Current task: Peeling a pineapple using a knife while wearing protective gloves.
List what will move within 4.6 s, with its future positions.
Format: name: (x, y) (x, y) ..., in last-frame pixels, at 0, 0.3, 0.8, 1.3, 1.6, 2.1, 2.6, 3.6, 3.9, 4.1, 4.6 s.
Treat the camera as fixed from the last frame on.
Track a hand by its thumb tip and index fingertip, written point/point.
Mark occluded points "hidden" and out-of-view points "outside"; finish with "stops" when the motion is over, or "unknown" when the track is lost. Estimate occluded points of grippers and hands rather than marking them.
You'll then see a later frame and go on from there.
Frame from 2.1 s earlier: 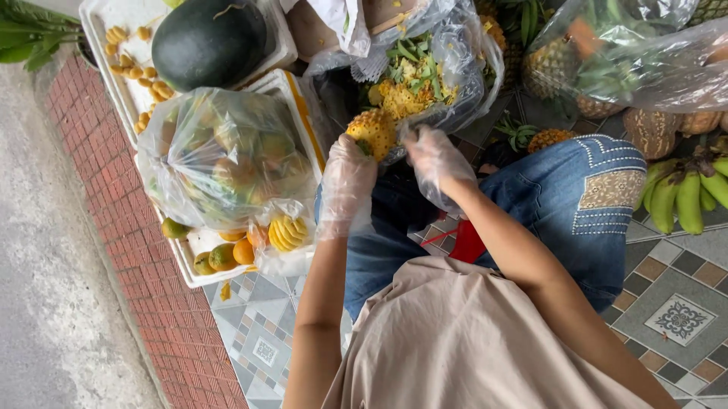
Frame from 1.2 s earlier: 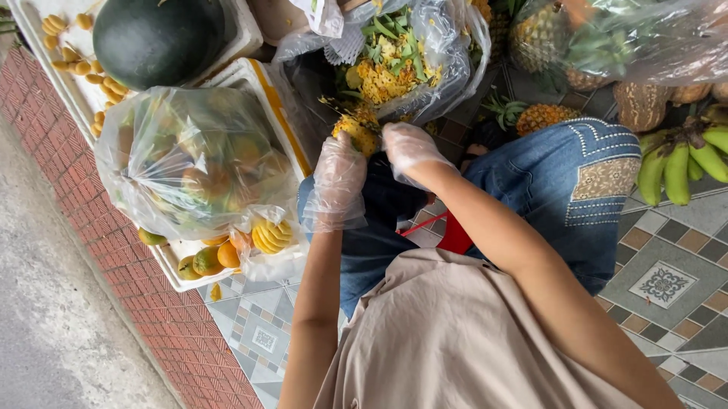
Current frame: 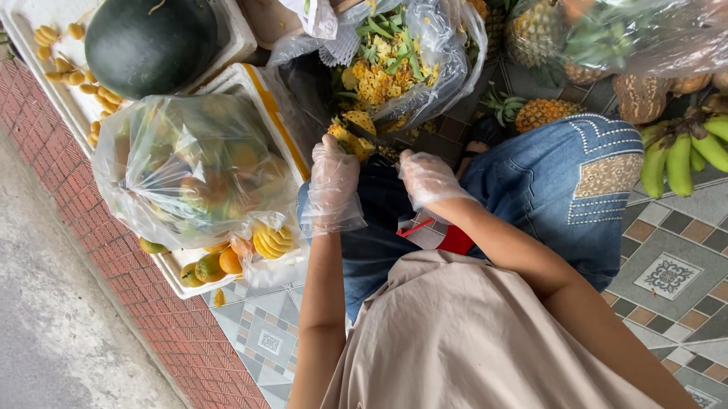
dark-bladed knife: (370, 137) (364, 120) (365, 122) (364, 142) (368, 145) (355, 136) (366, 137) (359, 144) (362, 149) (346, 136) (362, 120)
left hand: (343, 154)/(337, 148) (346, 155)/(335, 145) (347, 158)/(336, 148) (344, 160)/(340, 149) (343, 159)/(340, 153) (347, 163)/(342, 155) stops
right hand: (407, 172)/(410, 165) (401, 157)/(400, 151) (399, 155)/(398, 150) (407, 168)/(411, 165) (413, 169)/(416, 165) (413, 166)/(406, 153) (411, 166)/(409, 159) (408, 169)/(405, 164) (416, 173)/(412, 163) (404, 168)/(396, 149) (407, 152)/(409, 151)

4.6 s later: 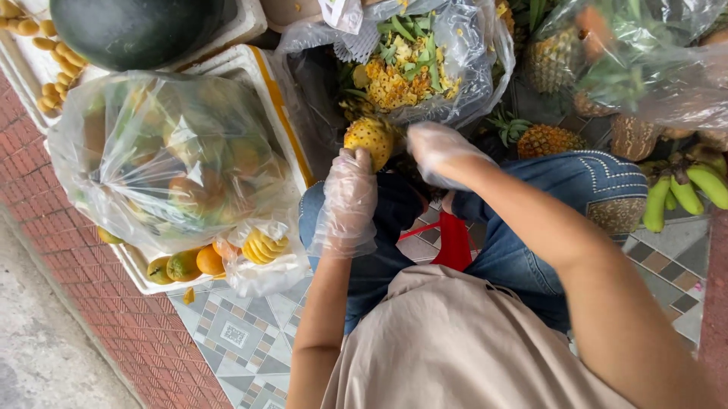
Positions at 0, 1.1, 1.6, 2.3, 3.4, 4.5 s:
dark-bladed knife: (378, 117) (383, 149) (406, 144) (381, 146) (392, 133) (392, 132)
left hand: (363, 169)/(362, 157) (379, 169)/(378, 165) (373, 162)/(372, 159) (362, 166)/(366, 158) (361, 162)/(362, 148) (365, 167)/(369, 146)
right hand: (419, 156)/(421, 156) (437, 163)/(438, 160) (445, 166)/(446, 160) (435, 188)/(435, 168) (434, 166)/(436, 157) (428, 169)/(429, 165)

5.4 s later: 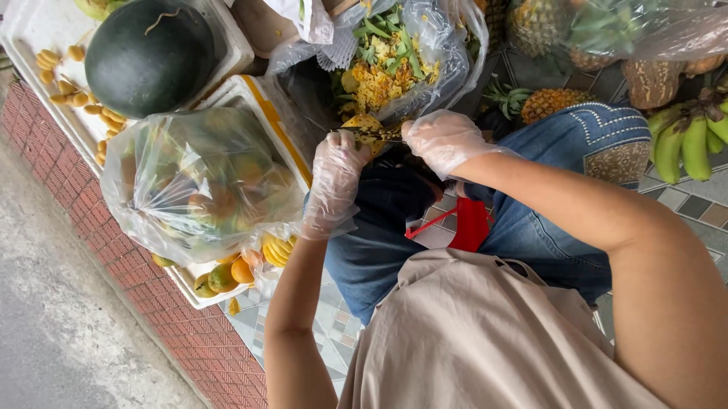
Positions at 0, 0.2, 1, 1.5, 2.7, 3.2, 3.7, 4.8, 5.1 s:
peeled yellow pineapple: (362, 134) (362, 131) (360, 130) (358, 129) (398, 161) (360, 174) (358, 175) (345, 175) (346, 185)
dark-bladed knife: (373, 133) (362, 123) (381, 133) (380, 123) hidden (349, 175) (374, 133) (336, 197) (355, 163)
left hand: (360, 159)/(362, 149) (358, 157)/(362, 146) (354, 161)/(362, 148) (353, 158)/(361, 143) (427, 246)/(370, 191) (389, 212)/(386, 190) (377, 220)/(374, 202) (368, 224)/(368, 214) (368, 228)/(364, 217)
right hand: (418, 141)/(419, 136) (414, 140)/(408, 133) (448, 171)/(435, 151) (434, 150)/(428, 138) (439, 102)/(405, 99) (410, 185)/(412, 149) (430, 140)/(436, 115) (388, 200)/(403, 176) (407, 169)/(426, 142)

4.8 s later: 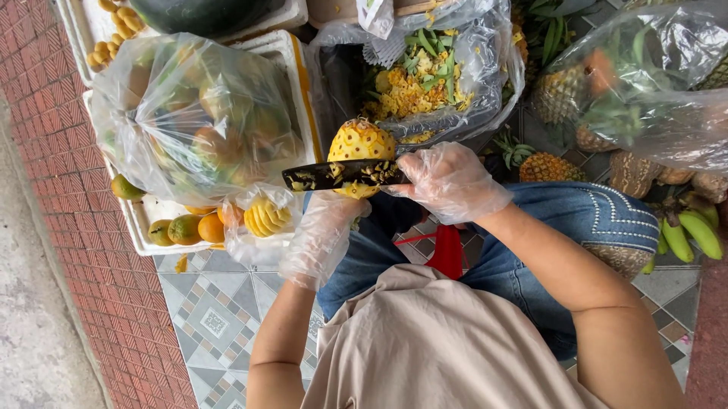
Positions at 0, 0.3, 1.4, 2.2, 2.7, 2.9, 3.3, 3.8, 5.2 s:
peeled yellow pineapple: (362, 157) (354, 169) (337, 183) (334, 172) (348, 166) (344, 168) (336, 191) (347, 191) (358, 176)
dark-bladed knife: (347, 174) (369, 153) (411, 99) (397, 100) (329, 179) (336, 169) (414, 99) (333, 199) (329, 176)
left hand: (367, 209)/(369, 200) (362, 215)/(360, 204) (351, 214)/(349, 177) (348, 204)/(356, 183) (354, 194)/(352, 176) (349, 191)/(346, 170) (342, 205)/(337, 178) (361, 222)/(352, 188) (347, 205)/(328, 193)
right hand: (392, 193)/(414, 175) (413, 174)/(438, 156) (435, 134)/(452, 135) (430, 139)/(436, 128) (385, 202)/(407, 176) (390, 191)/(413, 168) (434, 132)/(459, 136) (396, 218)/(424, 196) (383, 213)/(414, 202)

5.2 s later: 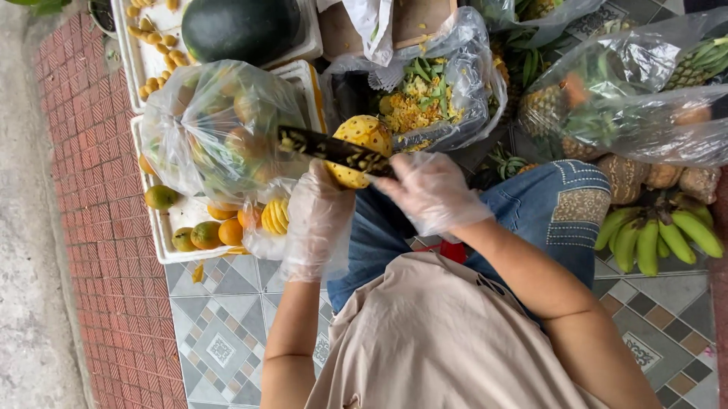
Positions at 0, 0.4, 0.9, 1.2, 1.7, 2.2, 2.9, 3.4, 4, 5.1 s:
peeled yellow pineapple: (358, 151) (359, 148) (345, 135) (350, 136) (337, 139) (348, 143) (341, 142) (344, 148) (357, 163) (333, 157)
dark-bladed knife: (336, 151) (342, 153) (384, 119) (327, 141) (377, 118) (359, 131) (335, 132) (375, 114) (387, 141) (326, 149)
left hand: (349, 176)/(334, 165) (346, 172)/(334, 160) (332, 161)/(318, 155) (337, 159)/(321, 155) (327, 163)/(308, 155) (334, 167)/(319, 156) (336, 168)/(322, 151) (335, 170)/(316, 146) (345, 183)/(330, 157) (331, 184)/(315, 159)
right hand: (379, 183)/(405, 176) (380, 182)/(405, 174) (410, 164)/(420, 156) (364, 174)/(389, 169) (399, 157)/(416, 161) (391, 163)/(410, 157) (375, 165)/(395, 156) (411, 153)/(418, 167) (420, 172)/(431, 166) (380, 171)/(393, 163)

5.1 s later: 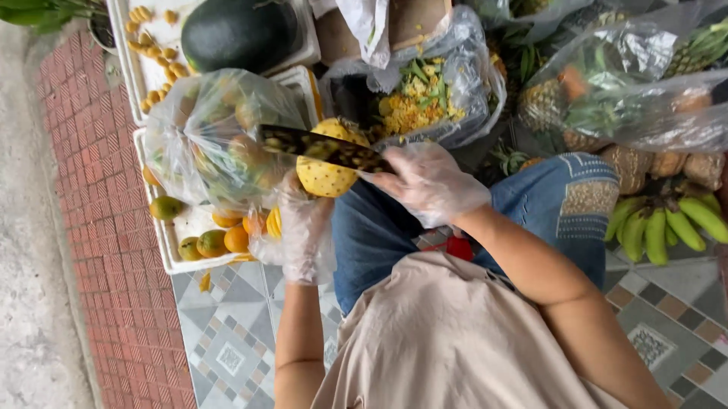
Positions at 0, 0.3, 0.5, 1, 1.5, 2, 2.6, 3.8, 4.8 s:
peeled yellow pineapple: (332, 158) (332, 155) (361, 166) (343, 166) (316, 171) (332, 163) (332, 155) (351, 156) (338, 155)
dark-bladed knife: (325, 150) (339, 140) (383, 149) (380, 136) (411, 120) (320, 161) (411, 109) (329, 163) (370, 130)
left hand: (331, 184)/(314, 161) (334, 186)/(315, 162) (349, 193)/(335, 169) (342, 191)/(319, 165) (329, 191)/(299, 168) (334, 188)/(310, 164) (340, 181)/(319, 156) (348, 189)/(337, 167) (340, 187)/(329, 168)
right hand: (380, 170)/(392, 162) (388, 169)/(407, 162) (416, 172)/(425, 167) (414, 162)/(417, 151) (435, 157)/(429, 153) (384, 188)/(396, 175) (440, 148)/(441, 153) (378, 189)/(408, 179) (407, 170)/(425, 168)

